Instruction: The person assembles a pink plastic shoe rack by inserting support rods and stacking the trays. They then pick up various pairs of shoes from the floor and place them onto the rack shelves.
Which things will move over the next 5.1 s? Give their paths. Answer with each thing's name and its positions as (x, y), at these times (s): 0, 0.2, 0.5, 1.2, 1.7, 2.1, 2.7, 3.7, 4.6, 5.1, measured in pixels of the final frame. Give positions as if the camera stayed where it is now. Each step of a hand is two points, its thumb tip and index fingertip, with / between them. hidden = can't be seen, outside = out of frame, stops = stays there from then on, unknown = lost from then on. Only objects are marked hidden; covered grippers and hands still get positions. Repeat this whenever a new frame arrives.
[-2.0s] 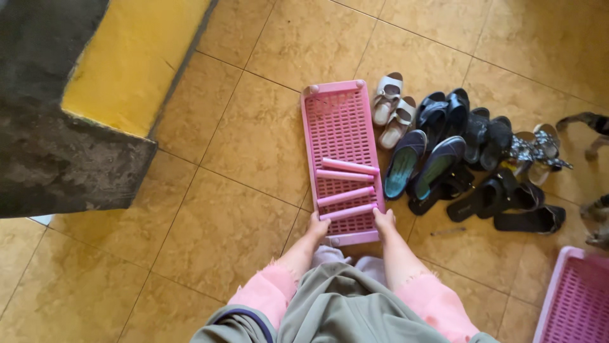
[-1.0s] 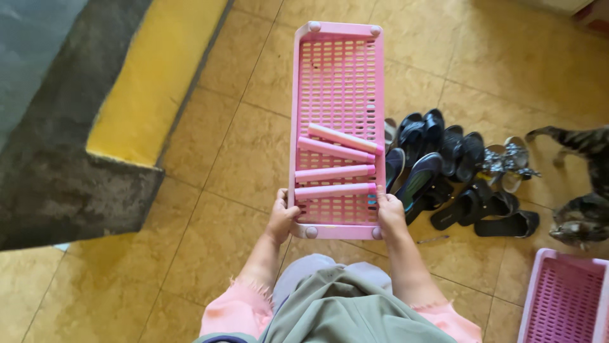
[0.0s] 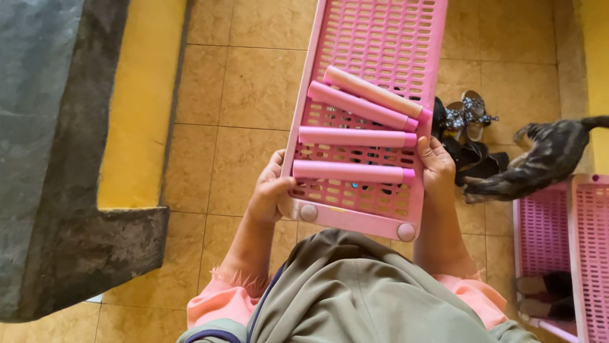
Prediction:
pink slotted rack tray with corner caps: (369, 91) (389, 89) (436, 86) (598, 82) outside outside outside outside outside outside
faded pink support rod: (377, 93) (396, 90) (447, 79) (597, 84) outside outside outside outside outside outside
pink support rod: (363, 106) (380, 99) (427, 89) (567, 88) (591, 90) outside outside outside outside outside
pale pink support rod: (357, 137) (371, 129) (408, 127) (535, 119) (550, 114) (590, 120) outside outside outside outside
pink support rod: (353, 171) (363, 156) (395, 151) (480, 161) (479, 164) (535, 143) (592, 251) outside outside outside
left hand: (292, 179)/(297, 151) (283, 169)/(304, 142) (312, 191)/(341, 154) (465, 204)/(469, 172) (474, 188)/(485, 158) (476, 179)/(496, 158) (576, 255)/(589, 236) outside outside outside
right hand: (427, 138)/(416, 130) (437, 139)/(426, 132) (473, 142)/(461, 132) (595, 160)/(583, 139) (598, 172)/(585, 158) outside outside outside outside outside

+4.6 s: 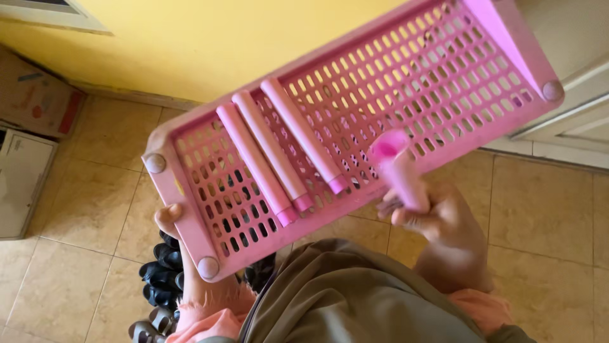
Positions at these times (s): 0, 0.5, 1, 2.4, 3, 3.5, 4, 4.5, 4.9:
pink slotted rack tray with corner caps: (350, 129) (359, 109) (302, 124) (352, 124) (340, 107) (348, 106) (346, 110) (342, 108) (336, 112)
faded pink support rod: (403, 176) (419, 175) (366, 194) hidden hidden hidden hidden hidden hidden
pink support rod: (304, 136) (318, 103) (292, 106) (321, 102) (311, 94) (316, 91) (315, 94) (314, 92) (307, 99)
pale pink support rod: (272, 151) (287, 109) (270, 103) (298, 97) (283, 89) (290, 86) (289, 88) (288, 88) (281, 94)
pink support rod: (256, 164) (270, 116) (258, 103) (285, 97) (270, 89) (278, 84) (277, 87) (275, 86) (268, 92)
left hand: (168, 204)/(179, 138) (183, 122)/(203, 78) (207, 111)/(232, 80) (300, 153)/(302, 124) (289, 147)/(298, 123) (293, 143)/(300, 121) (292, 147)/(300, 125) (290, 144)/(299, 123) (284, 151)/(294, 129)
right hand: (396, 220)/(392, 205) (366, 191)/(375, 165) (322, 174)/(331, 174) (385, 172)/(387, 171) (389, 148)/(390, 148) (369, 156)/(369, 157) (366, 160)/(367, 163) (372, 153)/(372, 158) (358, 158)/(360, 164)

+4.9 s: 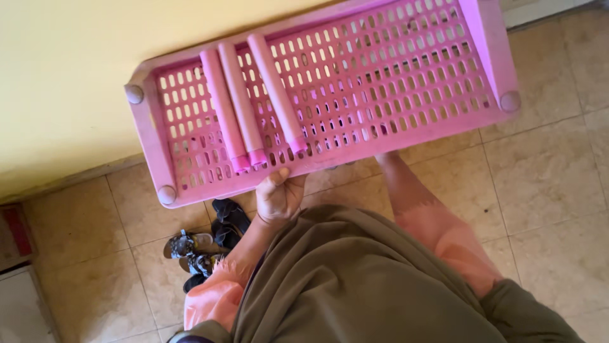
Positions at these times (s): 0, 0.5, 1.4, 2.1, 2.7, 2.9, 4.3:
pink slotted rack tray with corner caps: (322, 93) (329, 90) (282, 112) (307, 109) (321, 105) (335, 99) (329, 71)
pink support rod: (277, 93) (282, 90) (240, 115) (369, 220) hidden hidden hidden
pale pink support rod: (242, 104) (246, 99) (221, 118) (235, 109) (245, 108) (248, 105) (245, 85)
pink support rod: (225, 110) (230, 107) (203, 122) (217, 115) (227, 115) (232, 111) (228, 91)
left hand: (282, 172)/(279, 138) (287, 171)/(280, 133) (261, 184)/(262, 151) (276, 179)/(269, 142) (283, 177)/(276, 142) (286, 174)/(277, 139) (285, 157)/(277, 127)
right hand: (353, 123)/(357, 127) (369, 119)/(374, 126) (252, 140)/(259, 121) (360, 211)/(352, 205) (362, 101)/(365, 85) (385, 71)/(391, 54) (388, 95)/(393, 79)

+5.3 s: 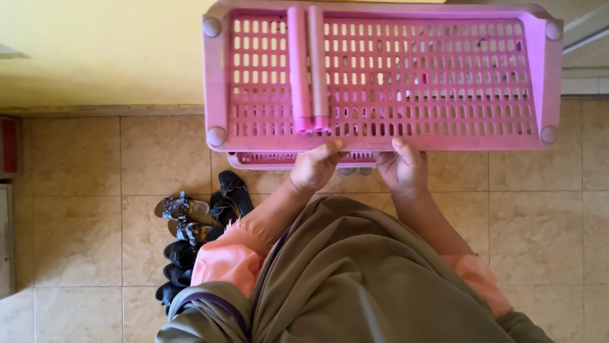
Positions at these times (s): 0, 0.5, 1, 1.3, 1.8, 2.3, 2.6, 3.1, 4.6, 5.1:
pink slotted rack tray with corner caps: (381, 78) (382, 83) (359, 93) (365, 86) (365, 86) (343, 90) (324, 94) (313, 91) (312, 94) (321, 93)
pale pink support rod: (318, 69) (339, 70) (326, 88) (336, 81) (358, 87) (329, 82) (303, 86) (271, 79) (267, 86) (275, 84)
pink support rod: (300, 70) (322, 71) (310, 85) (307, 81) (250, 191) (231, 182) (222, 169) (225, 160) hidden hidden
left hand: (335, 143)/(338, 124) (319, 124)/(314, 128) (319, 107)/(286, 74) (308, 113)/(296, 93) (272, 168)/(265, 159) (245, 168)/(240, 158) (236, 160)/(231, 156) (237, 153)/(231, 153) (246, 131)/(239, 118) (242, 123)/(235, 114)
right hand: (396, 138)/(392, 120) (389, 140)/(391, 114) (381, 142)/(371, 143) (377, 142)/(373, 121) (377, 136)/(374, 112) (355, 137)/(356, 114) (337, 138)/(337, 118) (324, 141)/(324, 121) (324, 146)/(321, 130) (337, 146)/(332, 135)

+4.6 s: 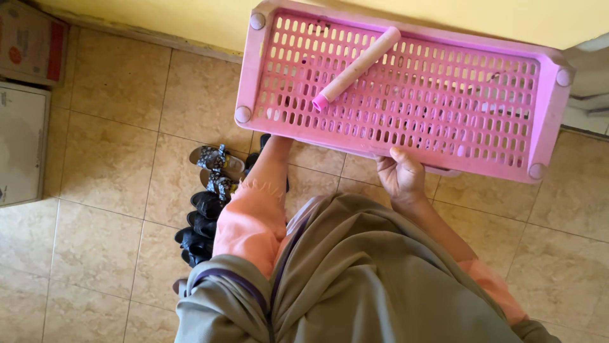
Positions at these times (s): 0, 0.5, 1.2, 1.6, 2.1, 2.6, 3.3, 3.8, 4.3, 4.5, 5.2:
pink slotted rack tray with corner caps: (402, 91) (414, 94) (430, 87) (421, 91) (436, 88) (438, 73) (405, 85) stops
pale pink support rod: (356, 69) (367, 70) (381, 59) (377, 61) (315, 182) (273, 121) hidden hidden hidden hidden hidden
left hand: (309, 103)/(306, 87) (309, 95)/(304, 82) (363, 195)/(368, 190) (366, 102)/(359, 58) (347, 151)/(343, 142) (301, 112)/(300, 104) (293, 41)/(291, 31) (295, 38)/(292, 27) (297, 36)/(293, 23) (300, 33)/(295, 20) (295, 32)/(291, 17)
right hand: (397, 150)/(397, 132) (410, 155)/(409, 141) (416, 151)/(421, 132) (408, 150)/(413, 128) (419, 148)/(422, 125) (440, 146)/(447, 122) (403, 151)/(405, 131) (403, 153)/(406, 129) stops

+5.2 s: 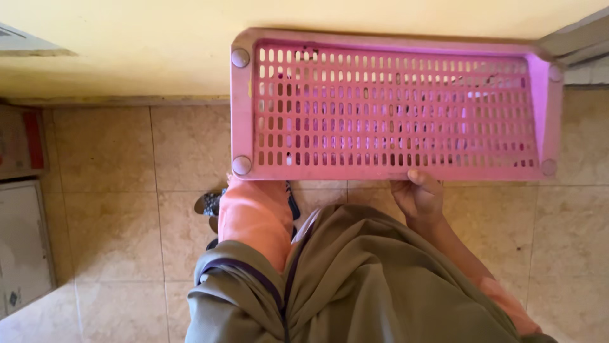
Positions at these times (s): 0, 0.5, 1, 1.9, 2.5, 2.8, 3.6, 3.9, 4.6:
pink slotted rack tray with corner caps: (395, 110) (417, 115) (409, 116) (412, 117) (411, 117) (411, 119) (422, 115) (428, 114) (429, 118)
left hand: (278, 83)/(269, 68) (241, 145)/(254, 131) (274, 146)/(266, 136) (275, 144)/(270, 133) (274, 142)/(270, 132) (274, 145)/(270, 135) (268, 139)/(268, 128) (268, 142)/(270, 130) (267, 144)/(270, 133)
right hand: (413, 173)/(408, 147) (411, 168)/(412, 149) (407, 162)/(401, 150) (412, 161)/(408, 148) (412, 160)/(410, 150) (408, 162)/(406, 151) (416, 165)/(415, 145) (413, 163)/(412, 148) (413, 170)/(416, 146)

